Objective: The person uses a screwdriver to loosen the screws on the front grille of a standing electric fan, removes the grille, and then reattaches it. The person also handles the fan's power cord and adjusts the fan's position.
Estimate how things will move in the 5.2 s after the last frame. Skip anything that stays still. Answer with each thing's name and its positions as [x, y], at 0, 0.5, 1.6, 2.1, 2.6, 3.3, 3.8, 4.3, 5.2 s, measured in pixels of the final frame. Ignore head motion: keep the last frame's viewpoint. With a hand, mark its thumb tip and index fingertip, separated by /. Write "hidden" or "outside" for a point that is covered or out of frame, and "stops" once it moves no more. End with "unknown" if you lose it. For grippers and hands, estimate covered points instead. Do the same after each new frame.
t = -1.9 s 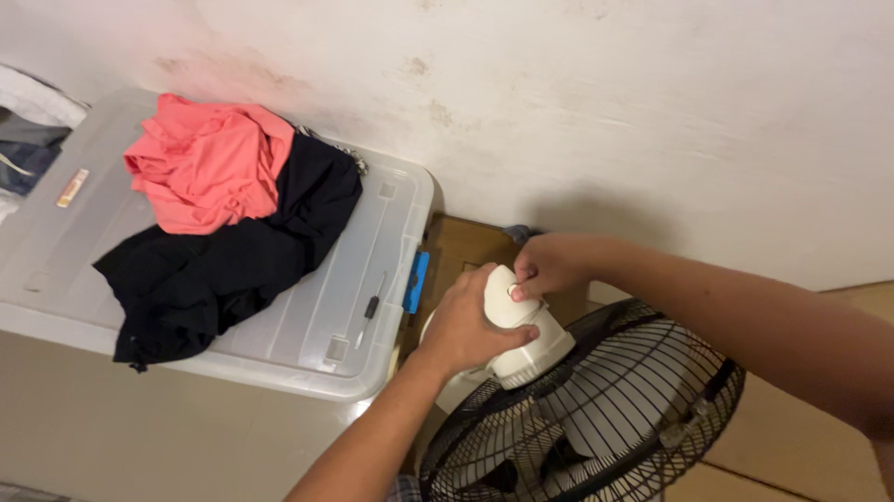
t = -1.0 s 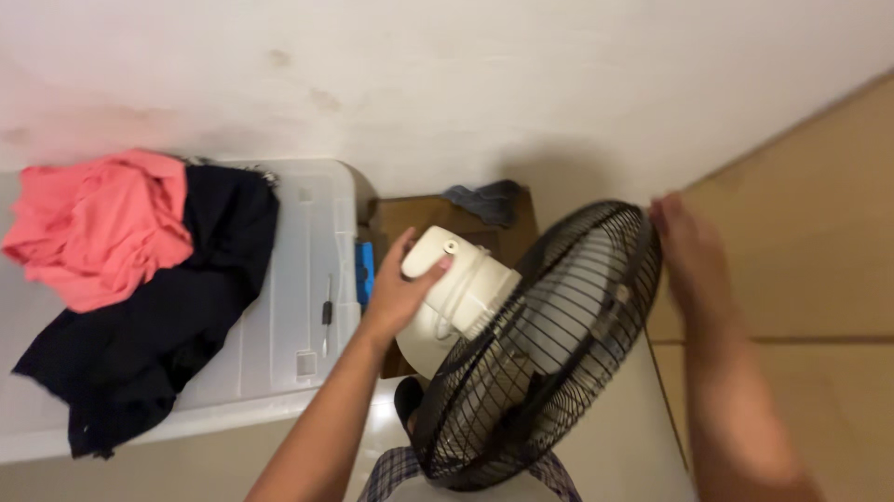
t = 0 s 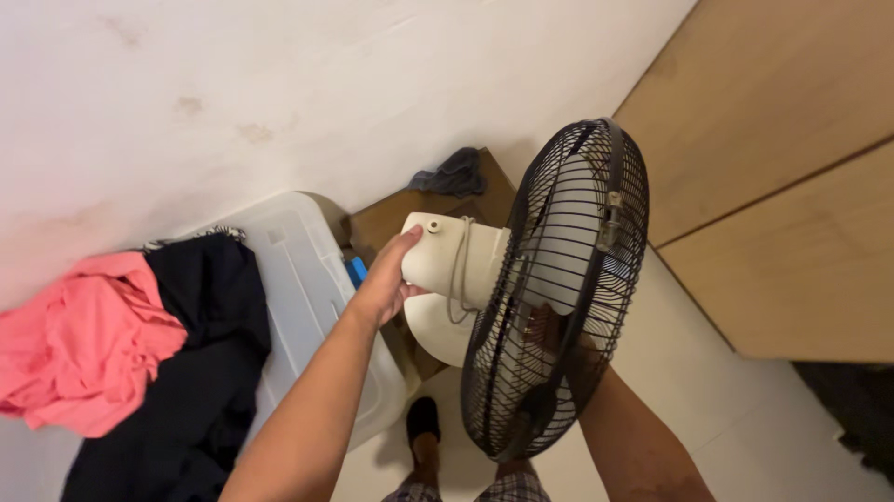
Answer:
white desk fan with black cage: [528, 286] [482, 327] outside [825, 489] [777, 451] [747, 425] [776, 414] stops
left hand: [414, 227]/[432, 232] [375, 248]/[395, 249] [727, 376]/[710, 379] [805, 373]/[787, 378] [759, 359]/[732, 352] [735, 344]/[723, 349] [771, 362]/[751, 343] outside outside
right hand: [550, 262]/[523, 265] [534, 301]/[508, 295] outside/[697, 481] [764, 479]/[732, 460] [725, 440]/[699, 427] [725, 437]/[700, 426] [805, 500]/[774, 489] outside outside

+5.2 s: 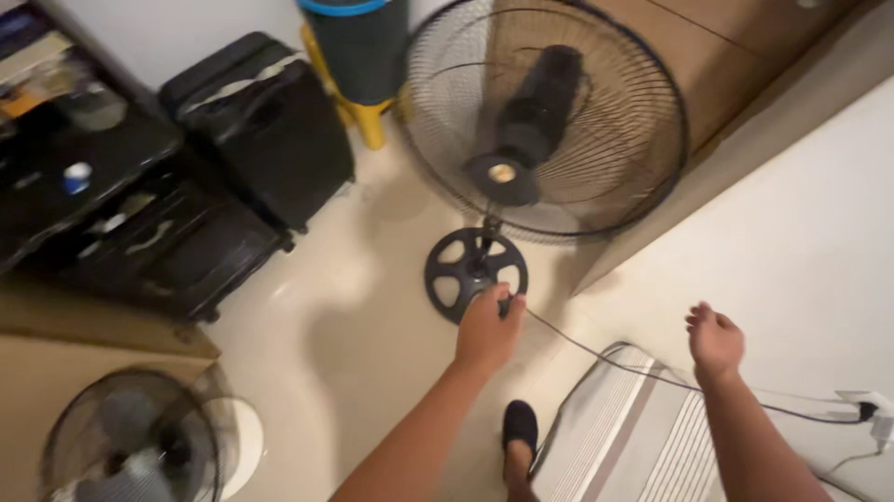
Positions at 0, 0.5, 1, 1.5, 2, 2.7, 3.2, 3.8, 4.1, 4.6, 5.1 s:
black standing fan: [524, 146] [524, 146] [524, 146] [524, 146] [524, 146] [524, 146] [496, 188] [461, 211] [411, 273] outside outside
black front fan grille: [524, 146] [524, 146] [524, 146] [524, 146] [524, 146] [524, 146] [474, 216] [449, 256] [389, 341] outside outside
black power cord with plug: [855, 413] [855, 413] [769, 419] [835, 414] [770, 405] [641, 76] [548, 53] [448, 83] [313, 195] outside outside
left hand: [521, 301]/[506, 289] [533, 300]/[521, 288] [553, 297]/[542, 286] [581, 295]/[569, 286] [592, 296]/[580, 288] [497, 297]/[492, 294] [448, 188]/[409, 202] [385, 205]/[343, 217] [239, 329]/[243, 333] outside outside
right hand: [703, 303]/[691, 308] [736, 354]/[744, 364] [779, 389]/[819, 403] [825, 432]/[847, 451] [757, 422]/[763, 435] [576, 130]/[572, 137] [516, 99]/[508, 124] [426, 102]/[443, 126] [335, 165]/[363, 186] outside outside

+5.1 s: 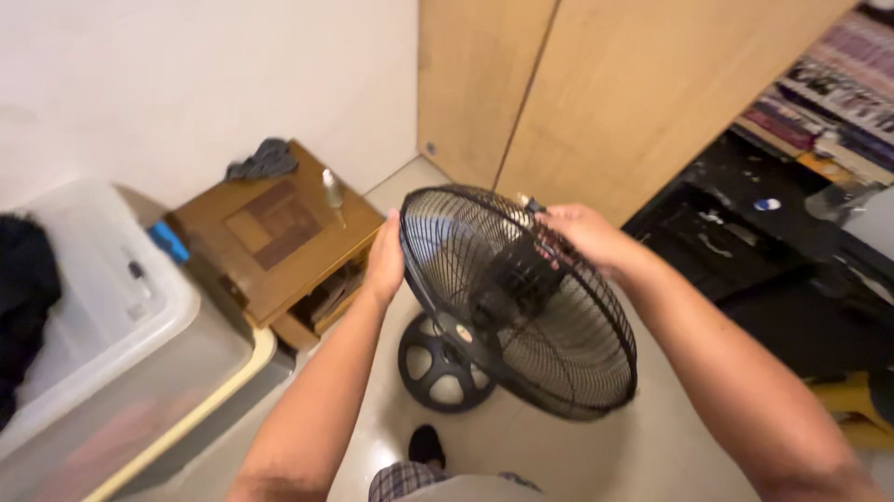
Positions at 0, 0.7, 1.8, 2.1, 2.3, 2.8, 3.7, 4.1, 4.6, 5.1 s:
black standing fan: [506, 300] [499, 257] [499, 239] [499, 239] [499, 239] [499, 239] [499, 239] [518, 222] [519, 233] [512, 228]
black front fan grille: [478, 323] [488, 281] [484, 271] [484, 271] [484, 271] [484, 271] [484, 271] [494, 261] [493, 275] [483, 261]
black power cord with plug: [534, 208] [528, 143] [620, 132] [612, 128] [554, 69] [396, 32] [394, 165] [424, 133] stops
left hand: [390, 216]/[404, 218] [385, 212]/[399, 215] [396, 248]/[395, 256] [382, 237]/[375, 240] [361, 168]/[360, 173] [449, 104]/[459, 108] [410, 207]/[413, 221] [411, 238]/[420, 236] [412, 242]/[418, 241] [391, 203]/[411, 209]
right hand: [539, 216]/[536, 236] [504, 182]/[507, 198] [612, 175]/[606, 188] [616, 158]/[609, 175] [560, 99]/[567, 111] [413, 61]/[429, 85] [428, 302]/[419, 307] [431, 244]/[424, 234] [433, 259]/[430, 249] [433, 262]/[434, 250]

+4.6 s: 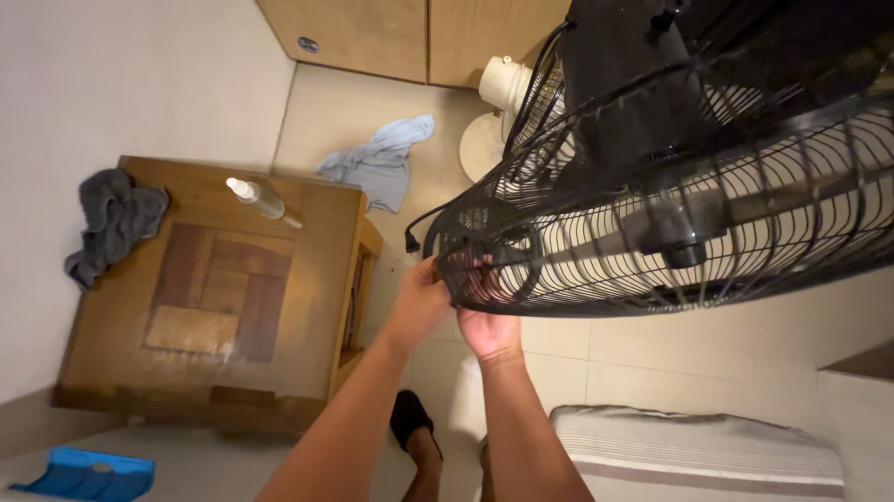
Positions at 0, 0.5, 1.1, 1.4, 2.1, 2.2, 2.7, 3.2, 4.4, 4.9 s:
black standing fan: [650, 160] [663, 168] [660, 174] [659, 172] [660, 175] [652, 154] [637, 155] [645, 157] [630, 171] [639, 165]
black front fan grille: [677, 268] [683, 271] [679, 274] [679, 269] [682, 273] [679, 259] [692, 239] [702, 238] [700, 245] [715, 247]
left hand: [466, 274]/[472, 264] [424, 264]/[454, 242] [538, 339]/[483, 216] [536, 340]/[487, 229] [531, 338]/[486, 229] [511, 328]/[475, 227] [429, 251]/[463, 222] [446, 258]/[470, 215] [454, 244]/[491, 211] [454, 227]/[489, 204]
right hand: [497, 267]/[485, 256] [501, 270]/[492, 255] [500, 272]/[484, 254] [503, 273]/[487, 255] [524, 275]/[504, 262] [558, 278]/[535, 269] [721, 199]/[695, 209] [714, 202]/[703, 205] [691, 191]/[671, 193] [772, 193]/[741, 185]

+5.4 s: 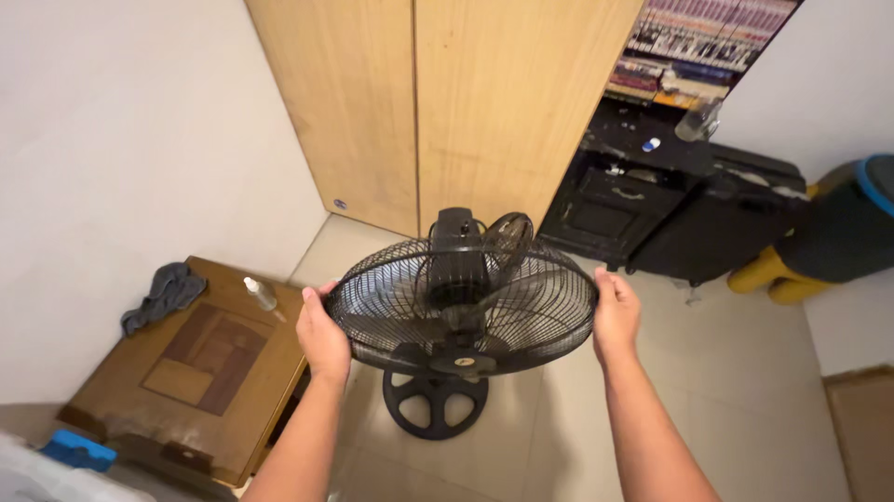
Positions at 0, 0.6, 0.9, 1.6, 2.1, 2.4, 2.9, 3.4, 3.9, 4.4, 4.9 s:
black front fan grille: [464, 342] [465, 317] [487, 313] [485, 331] [492, 321] [482, 331] [484, 328] [481, 339] [416, 416] outside outside
left hand: [308, 292]/[338, 287] [327, 272]/[337, 270] [328, 279]/[336, 285] [329, 278]/[345, 292] [330, 280]/[348, 285] [324, 288]/[344, 289] [314, 294]/[346, 293] [300, 312]/[336, 307] [199, 423]/[258, 414] outside outside
right hand: [602, 270]/[593, 286] [600, 243]/[591, 258] [514, 225]/[517, 214] [496, 230]/[503, 225] [500, 226]/[516, 217] [612, 220]/[611, 220] [596, 281]/[560, 289] [604, 304]/[571, 309] [556, 321]/[534, 336] [403, 335]/[424, 387] [275, 311]/[294, 356]

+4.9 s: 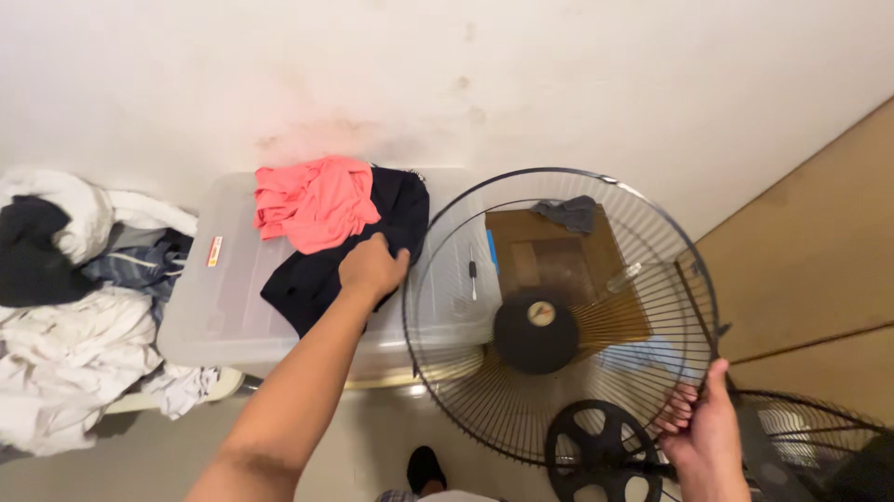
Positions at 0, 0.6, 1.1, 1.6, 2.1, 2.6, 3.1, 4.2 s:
black front fan grille: [556, 318] [535, 289] [470, 253] [450, 240] [403, 235] [385, 242] [379, 225] [379, 225]
black garment: [342, 265] [371, 240] [371, 240] [361, 224] [336, 223] [325, 223] [281, 195] hidden
pink garment: [314, 202] [326, 177] [323, 138] [267, 114] [267, 114] [267, 114] [267, 114] hidden
left hand: [407, 253]/[384, 253] [388, 219]/[370, 189] [341, 194]/[313, 167] [317, 182]/[309, 182] [239, 197]/[237, 210] [232, 197]/[224, 202] [336, 180]/[334, 178] outside/[725, 484]
right hand: [725, 362]/[695, 401] [650, 314]/[627, 345] [568, 254]/[551, 282] [532, 248]/[517, 271] [489, 231]/[475, 252] [461, 233]/[450, 246] [446, 253]/[445, 263] outside

